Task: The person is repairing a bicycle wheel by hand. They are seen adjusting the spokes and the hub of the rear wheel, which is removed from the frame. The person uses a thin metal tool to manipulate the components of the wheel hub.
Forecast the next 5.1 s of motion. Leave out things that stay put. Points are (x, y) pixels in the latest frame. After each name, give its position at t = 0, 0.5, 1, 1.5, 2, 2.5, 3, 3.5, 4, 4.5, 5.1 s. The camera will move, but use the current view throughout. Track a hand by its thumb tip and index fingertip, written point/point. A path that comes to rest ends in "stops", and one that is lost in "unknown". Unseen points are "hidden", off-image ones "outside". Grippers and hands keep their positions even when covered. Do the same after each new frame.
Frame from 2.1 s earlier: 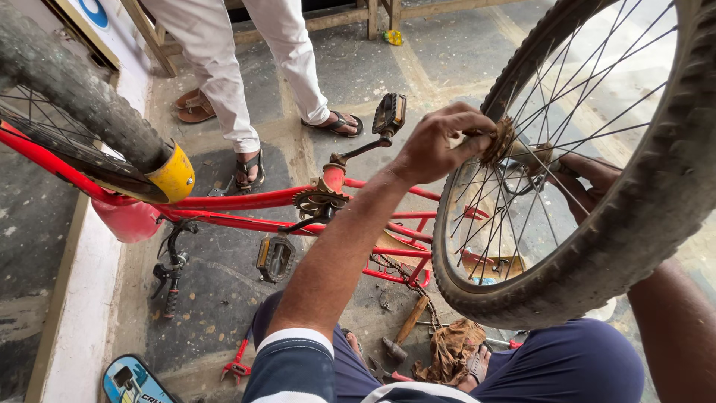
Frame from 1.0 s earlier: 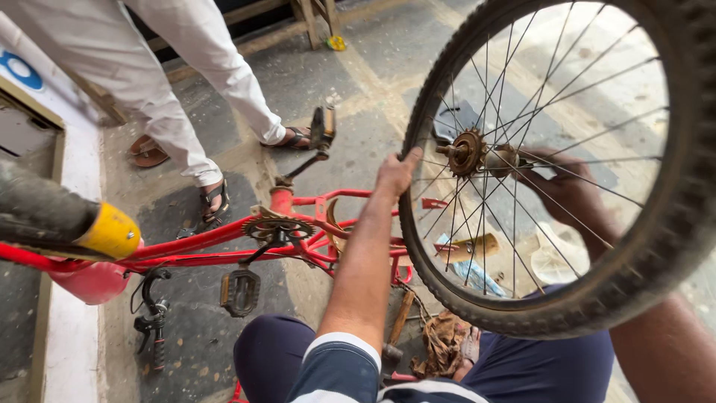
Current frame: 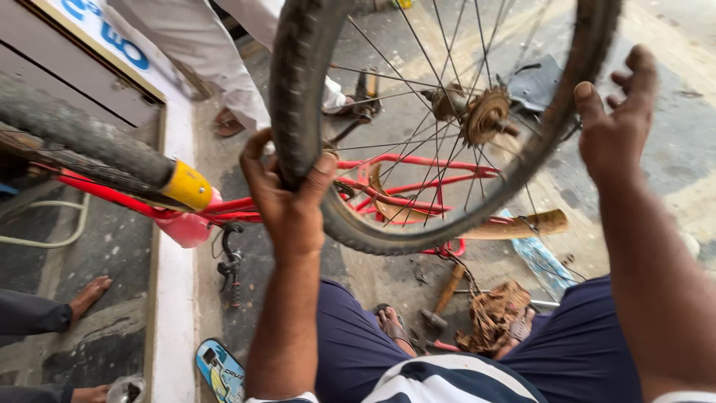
spoked bicycle wheel with sprocket: (447, 101) (441, 93) (410, 83) (391, 125) (390, 161) (394, 169) (387, 176) stops
dirty brown rag: (496, 317) (496, 317) (496, 317) (496, 317) (496, 317) (496, 317) (496, 317) (417, 319) (395, 288) (403, 288) (400, 311)
left hand: (326, 163)/(273, 134) (357, 160)/(294, 132) (335, 145)/(279, 125) (333, 178)/(290, 172) (358, 255)/(316, 247) (350, 265)/(303, 244) (317, 275)/(289, 251) (385, 284)/(380, 274) (409, 288)/(401, 275) (423, 317)/(415, 289) (455, 390)/(475, 362)
right hand: (588, 94)/(634, 58) (428, 154)/(443, 132) (553, 215)/(568, 166) (493, 219)/(500, 195) (503, 219)/(509, 208) (505, 215)/(513, 209) (505, 283)/(520, 262) (422, 301)/(425, 293) (492, 283)/(493, 270) (512, 267)/(517, 260) (658, 265)/(665, 266)

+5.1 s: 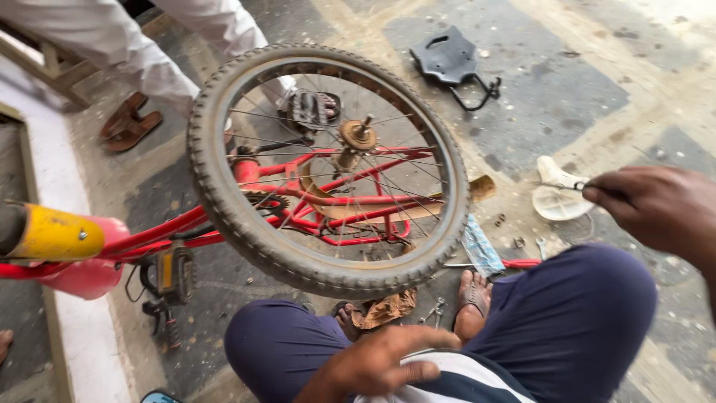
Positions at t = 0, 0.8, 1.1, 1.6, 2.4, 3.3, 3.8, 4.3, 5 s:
bent metal wire tool: (582, 187) (479, 231) (440, 99) (433, 123) (443, 146) (407, 195) (406, 186) (414, 197) (427, 190)
left hand: (440, 369)/(453, 336) (423, 286)/(406, 265) (294, 265)/(219, 250) (295, 267)/(240, 244) (292, 264)/(241, 242) (274, 275)/(263, 251) (259, 242)/(231, 229) (381, 144)/(379, 140) (379, 143)/(376, 136)
right hand: (590, 205)/(595, 205) (453, 253)/(446, 249) (399, 112)/(401, 105) (394, 129)/(402, 126) (392, 148)/(400, 147) (370, 163)/(374, 162) (375, 158)/(376, 156) (382, 167)/(384, 166) (393, 164)/(401, 164)

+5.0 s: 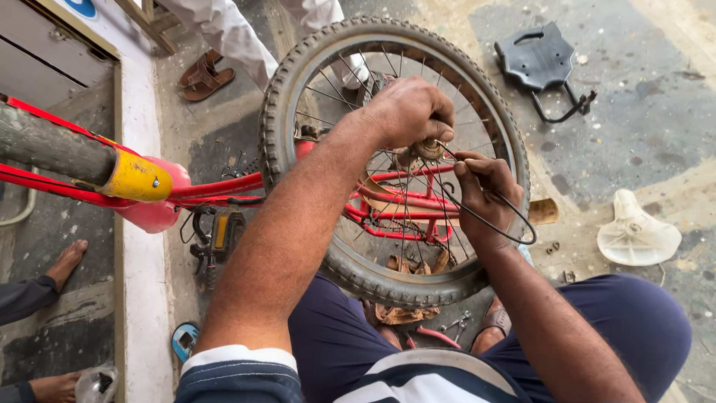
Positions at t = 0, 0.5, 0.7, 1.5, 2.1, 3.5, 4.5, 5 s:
spoked bicycle wheel with sprocket: (396, 161) (390, 159) (391, 160) (390, 156) (386, 159) (382, 156) (391, 158) (389, 159)
bent metal wire tool: (490, 201) (497, 194) (508, 184) (501, 194) (524, 134) (487, 117) (518, 166) (474, 191)
left hand: (448, 137)/(445, 127) (446, 138)/(444, 126) (448, 139)/(445, 128) (450, 137)/(445, 126) (446, 138)/(444, 126) (408, 161)/(406, 128) stops
right hand: (458, 164)/(467, 166) (462, 164)/(470, 165) (472, 155)/(475, 155) (460, 163)/(469, 166) (470, 137)/(476, 136) (462, 108)/(471, 107) (457, 145)/(470, 143) (441, 155)/(447, 157)

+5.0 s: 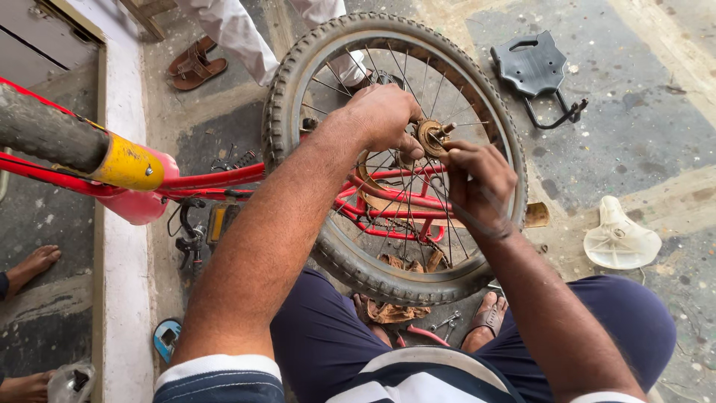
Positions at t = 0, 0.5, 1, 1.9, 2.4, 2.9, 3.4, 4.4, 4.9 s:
bent metal wire tool: (479, 193) (458, 214) (446, 219) (488, 202) (492, 197) (517, 182) (517, 184) (467, 198) (482, 184)
left hand: (417, 161)/(410, 127) (456, 136)/(461, 118) (456, 141)/(452, 128) (453, 139)/(452, 128) (450, 137)/(456, 127) (446, 134)/(453, 128) (448, 136)/(448, 125) (445, 132)/(455, 130) (444, 128)/(457, 127)
right hand: (448, 157)/(453, 159) (442, 171)/(443, 168) (434, 177)/(434, 167) (453, 164)/(459, 166) (455, 162)/(464, 162) (476, 157)/(484, 159) (471, 159)/(482, 158) (444, 157)/(447, 155) (455, 155)/(459, 154)

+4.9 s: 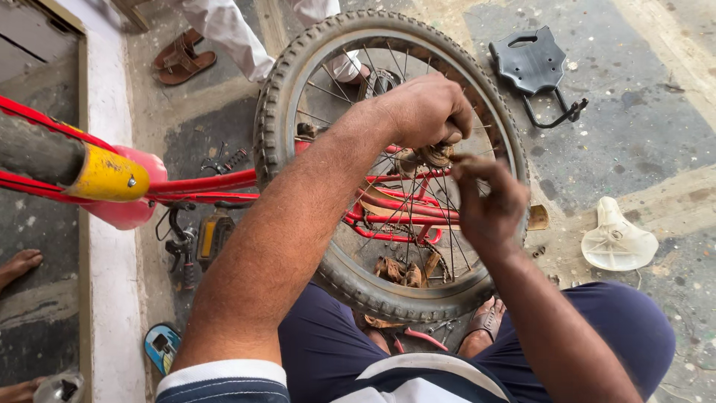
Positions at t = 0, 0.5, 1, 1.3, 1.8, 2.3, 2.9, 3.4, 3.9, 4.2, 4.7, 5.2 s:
bent metal wire tool: (490, 196) (544, 158) (521, 179) (518, 137) (515, 113) (554, 153) (513, 139) (489, 171) (487, 176) (530, 141) (526, 116) (496, 128)
right hand: (462, 164)/(467, 164) (484, 151)/(490, 151) (478, 153)/(486, 153) (475, 137)/(482, 136) (473, 125)/(477, 122) (487, 147)/(499, 143) (475, 140)/(481, 143) (463, 156)/(471, 157) (456, 158)/(462, 157) (479, 141)/(486, 138) (480, 132)/(487, 132) (477, 128)/(485, 131)

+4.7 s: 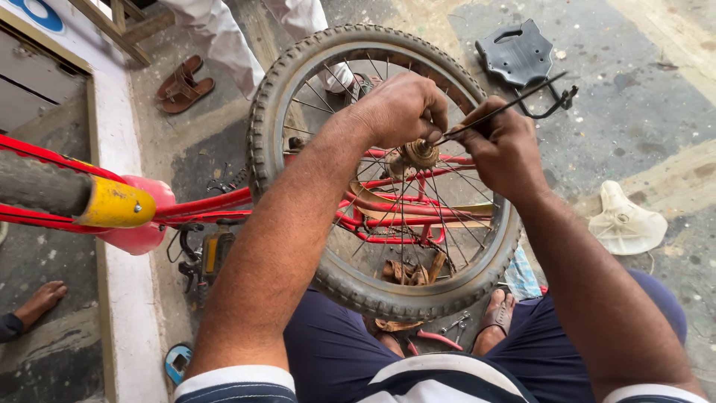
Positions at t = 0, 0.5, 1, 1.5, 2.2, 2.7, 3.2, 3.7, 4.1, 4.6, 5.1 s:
spoked bicycle wheel with sprocket: (386, 170) (382, 172) (379, 167) (380, 169) (382, 164) (384, 168) (382, 165) (387, 168) (390, 172) (387, 165) (633, 26)
bent metal wire tool: (503, 107) (477, 122) (514, 133) (526, 167) (441, 224) (442, 235) (474, 184) (505, 159) (562, 169) (529, 194) outside
left hand: (431, 137)/(441, 129) (431, 140)/(438, 131) (430, 139)/(436, 130) (427, 134)/(431, 124) (393, 159)/(410, 124) (394, 157)/(409, 123) (395, 160)/(410, 127) (396, 160)/(412, 124) (389, 106)/(385, 60) (296, 100)/(275, 78) (517, 33)/(518, 1)
right hand: (462, 127)/(468, 126) (459, 123)/(467, 126) (459, 151)/(468, 148) (475, 158)/(484, 161) (424, 184)/(418, 179) (428, 189)/(425, 184) (441, 158)/(449, 158) (448, 150)/(459, 150) (517, 125)/(518, 119) (525, 141)/(519, 151) outside

